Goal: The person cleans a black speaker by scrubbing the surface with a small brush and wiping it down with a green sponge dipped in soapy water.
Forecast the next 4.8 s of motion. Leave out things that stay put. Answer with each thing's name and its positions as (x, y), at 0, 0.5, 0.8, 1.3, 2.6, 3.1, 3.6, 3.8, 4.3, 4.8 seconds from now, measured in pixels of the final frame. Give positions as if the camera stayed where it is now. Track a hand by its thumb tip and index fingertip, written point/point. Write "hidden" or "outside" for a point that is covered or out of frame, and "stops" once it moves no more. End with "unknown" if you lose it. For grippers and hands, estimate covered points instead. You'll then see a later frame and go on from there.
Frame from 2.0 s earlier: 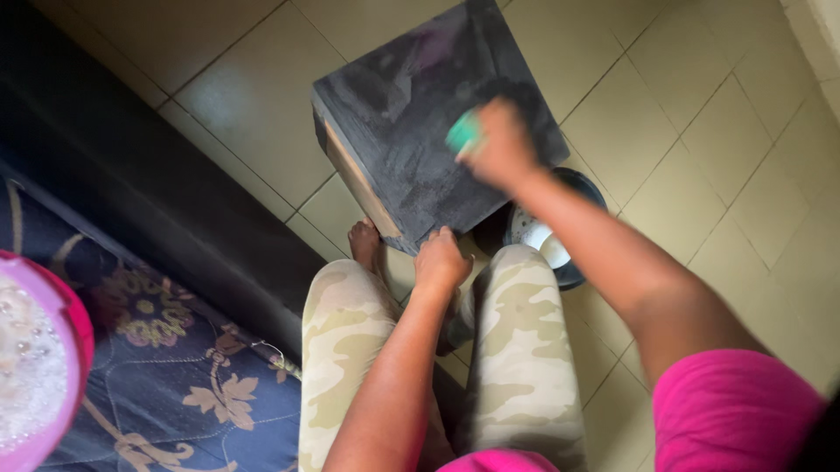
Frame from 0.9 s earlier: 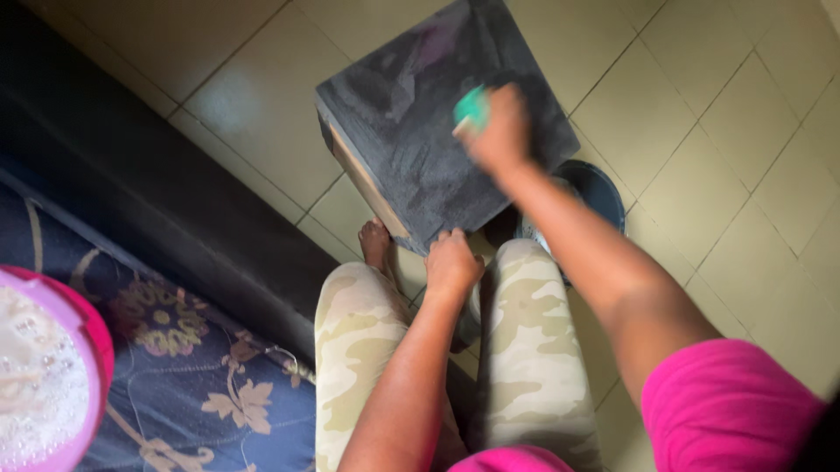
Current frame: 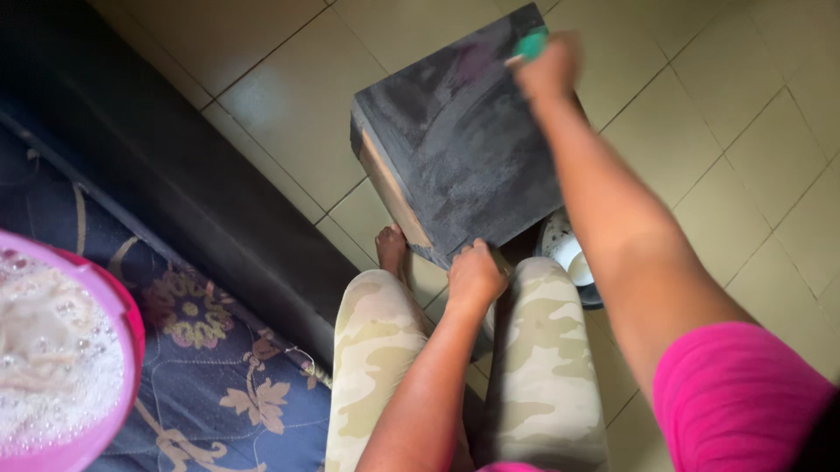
small green scrub brush: (532, 47) (565, 18) (395, 142) (413, 109) (339, 78) (329, 129) (418, 279) (458, 243) (564, 162) (548, 161)
left hand: (497, 269)/(479, 248) (495, 272)/(479, 249) (495, 271)/(479, 248) (497, 272)/(482, 252) (504, 271)/(483, 248) (495, 295)/(485, 287) (501, 356)/(477, 345) (479, 320)/(459, 311) (437, 264)/(435, 254) (438, 264)/(435, 255)
right hand: (494, 75)/(529, 42) (534, 33)/(563, 19) (407, 144)/(424, 101) (417, 122)/(437, 83) (341, 101)/(347, 78) (354, 136)/(347, 123) (430, 287)/(415, 271) (445, 264)/(451, 231) (535, 172)/(568, 161) (525, 171)/(559, 158)

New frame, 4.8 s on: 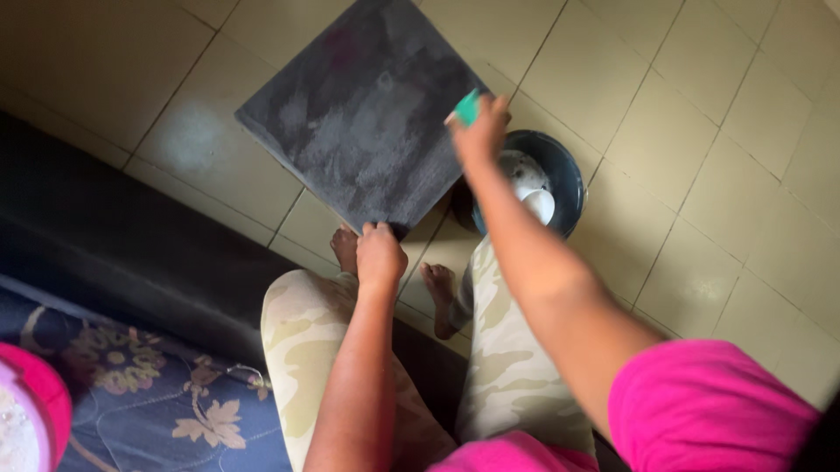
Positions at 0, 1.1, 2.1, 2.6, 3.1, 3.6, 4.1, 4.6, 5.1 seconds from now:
black box-shaped speaker: (367, 115) (367, 115) (372, 111) (372, 97) (369, 97) (366, 92) (361, 92) (375, 109) (366, 111)
small green scrub brush: (467, 109) (481, 62) (502, 106) (499, 62) (518, 73) (486, 91) (482, 89) (482, 70) (453, 55)
left hand: (391, 242)/(386, 234) (394, 240)/(390, 227) (390, 236)/(357, 224) (360, 200)/(325, 187) (345, 191)/(308, 186) (318, 146)/(286, 150) (332, 175)/(314, 186) (341, 174)/(347, 212) (333, 168)/(305, 173)
right hand: (448, 126)/(476, 104) (472, 48)/(491, 52) (526, 91)/(511, 91) (522, 45)/(509, 51) (538, 68)/(516, 68) (510, 71)/(496, 73) (503, 71)/(490, 72) (499, 55)/(488, 55) (466, 35)/(459, 36)

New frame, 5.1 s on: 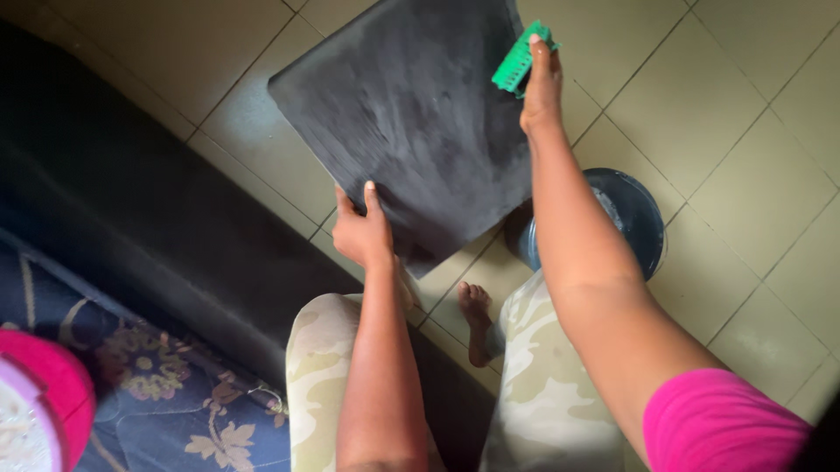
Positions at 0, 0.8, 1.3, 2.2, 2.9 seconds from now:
black box-shaped speaker: (413, 125) (407, 133) (412, 142) (424, 265) (424, 265)
small green scrub brush: (521, 60) (497, 61) (491, 78) (381, 335) outside
left hand: (372, 187)/(342, 187) (379, 207)/(334, 191) (388, 218)/(347, 207) (294, 406)/(273, 332) outside/(79, 471)
right hand: (539, 40)/(531, 37) (506, 42)/(503, 44) (500, 57)/(498, 59) (404, 332)/(379, 303) outside

